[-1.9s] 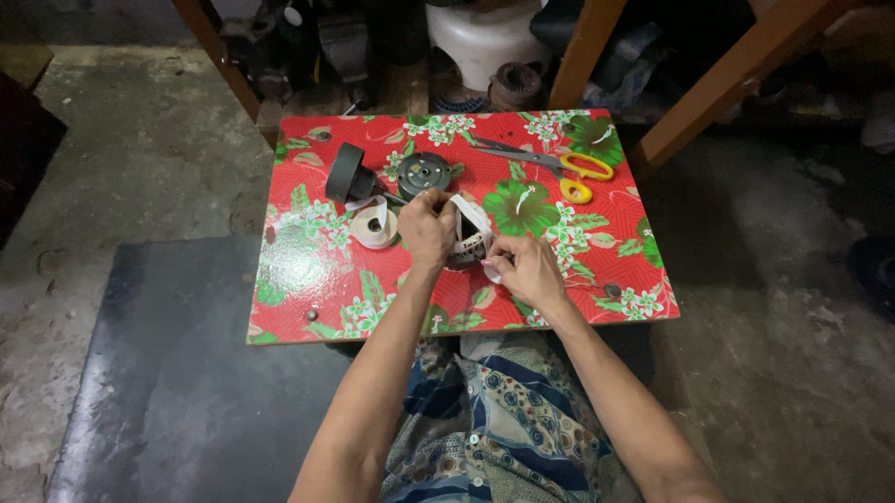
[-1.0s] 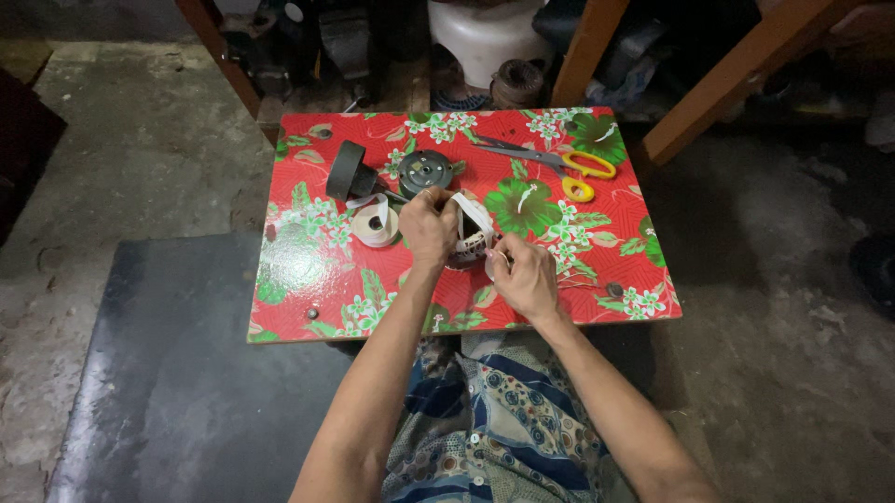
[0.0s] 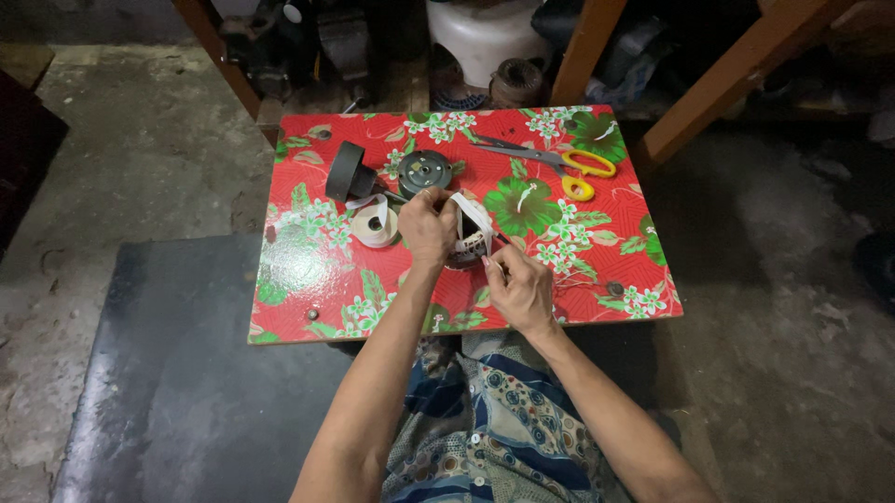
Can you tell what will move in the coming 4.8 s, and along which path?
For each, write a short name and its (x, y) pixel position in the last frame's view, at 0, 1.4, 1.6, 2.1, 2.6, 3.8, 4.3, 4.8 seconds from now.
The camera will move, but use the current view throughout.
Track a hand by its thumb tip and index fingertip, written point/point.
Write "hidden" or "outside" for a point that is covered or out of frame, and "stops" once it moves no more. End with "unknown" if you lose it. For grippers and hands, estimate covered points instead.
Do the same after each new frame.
white cloth tape strip: (480, 217) (481, 217) (481, 216) (482, 216) (481, 217) (478, 216) (481, 239) (484, 255)
left hand: (453, 198)/(449, 195) (456, 195)/(450, 196) (455, 197)/(450, 196) (455, 196)/(450, 195) (456, 196)/(452, 195) (456, 200)/(451, 196) (465, 206)/(464, 203) (472, 242)/(476, 235)
right hand: (488, 261)/(497, 263) (484, 264)/(490, 267) (481, 263)/(489, 270) (478, 262)/(488, 271) (476, 268)/(477, 263) (469, 254)/(496, 251) (471, 218)/(461, 200) (470, 234)/(467, 230)

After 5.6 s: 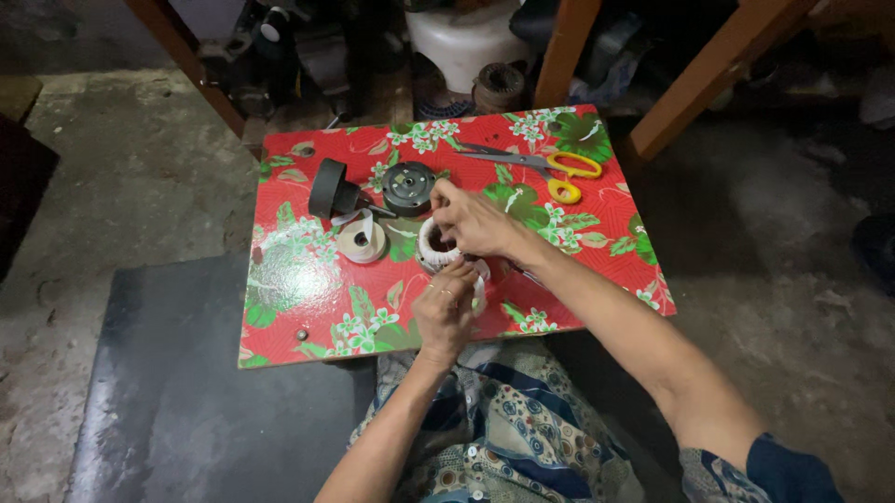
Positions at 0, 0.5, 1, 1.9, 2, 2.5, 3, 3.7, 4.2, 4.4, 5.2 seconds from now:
white cloth tape strip: (478, 284) (472, 192) (461, 228) (454, 241) (454, 240) (455, 241) (452, 225) (466, 211) (464, 213) (463, 209) (463, 185)
left hand: (471, 283)/(472, 274) (470, 288)/(477, 278) (466, 297)/(475, 278) (473, 298)/(477, 270) (476, 298)/(480, 266) (479, 303)/(480, 277) (477, 299)/(480, 275) (487, 295)/(477, 270) (460, 255)/(453, 222) (463, 246)/(457, 230) (465, 226)/(462, 224)
right hand: (444, 239)/(448, 226) (494, 118)/(502, 112) (472, 215)/(458, 203) (453, 225)/(455, 217) (452, 223)/(457, 214) (450, 213)/(454, 203) (451, 202)/(455, 189) (467, 178)/(471, 168) (460, 187)/(466, 174) (460, 184)/(465, 174) (454, 165)/(465, 155)

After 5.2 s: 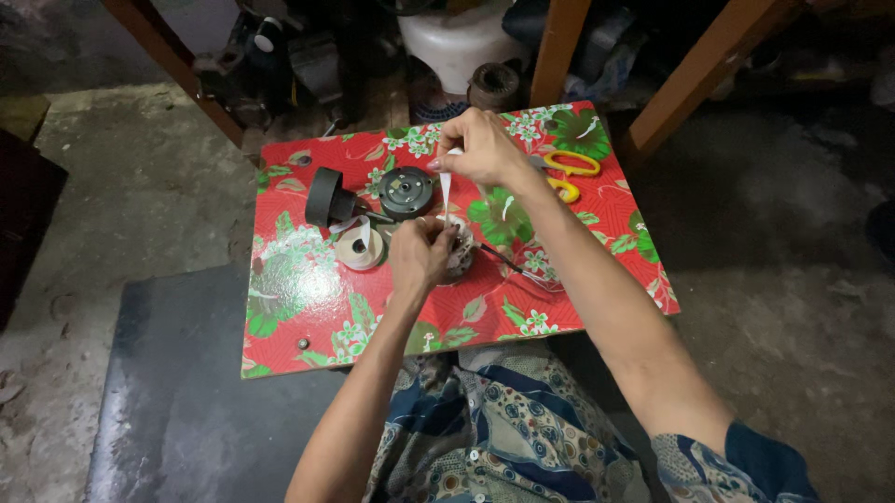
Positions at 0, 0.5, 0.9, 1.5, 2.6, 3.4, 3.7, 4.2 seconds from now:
white cloth tape strip: (446, 189) (445, 220) (442, 218) (453, 205) (450, 203) (461, 201) (461, 208) (461, 215)
left hand: (451, 229)/(448, 227) (448, 207)/(443, 209) (444, 192)/(444, 204) (453, 188)/(440, 180) (447, 268)/(434, 257) (466, 270)/(429, 255) stops
right hand: (436, 169)/(446, 158) (453, 230)/(458, 201) (446, 234)/(442, 219) (447, 231)/(441, 222) (439, 217)/(441, 224) (451, 204)/(452, 221) (458, 204)/(457, 221) (458, 206)/(459, 216)

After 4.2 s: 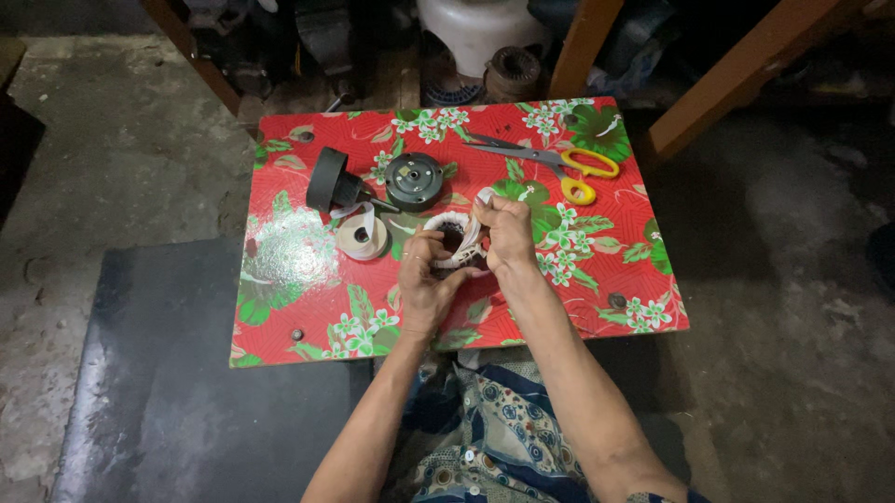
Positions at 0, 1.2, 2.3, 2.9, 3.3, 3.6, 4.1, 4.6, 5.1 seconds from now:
white cloth tape strip: (478, 212) (458, 198) (462, 192) (491, 178) (494, 229) (473, 233) (466, 224) (466, 227) (469, 220)
left hand: (478, 272)/(445, 257) (461, 235)/(461, 228) (458, 206)/(444, 200) (454, 205)/(446, 201) (448, 208)/(443, 202) stops
right hand: (476, 202)/(476, 213) (455, 213)/(453, 210) (472, 178)/(472, 176) (544, 133)/(543, 126) (548, 201)/(552, 191) (511, 250)/(508, 237) (485, 275)/(484, 267) (477, 274)/(491, 275) (483, 199)/(491, 202)

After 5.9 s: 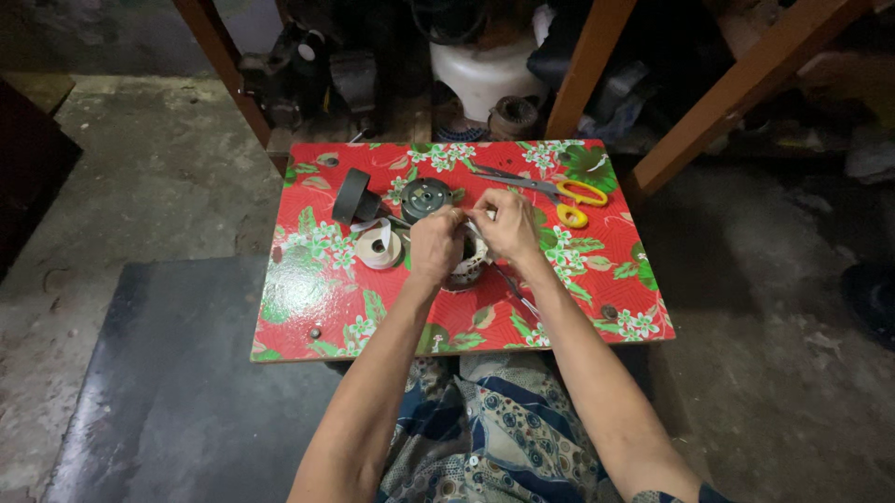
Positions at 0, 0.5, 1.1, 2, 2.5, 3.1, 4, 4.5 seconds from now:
right hand: (470, 209)/(478, 210) (480, 214)/(484, 210) (500, 224)/(506, 225) (495, 277)/(495, 268) (484, 280)/(494, 268) (481, 286)/(491, 273) (479, 280)/(485, 269) (474, 291)/(483, 272)

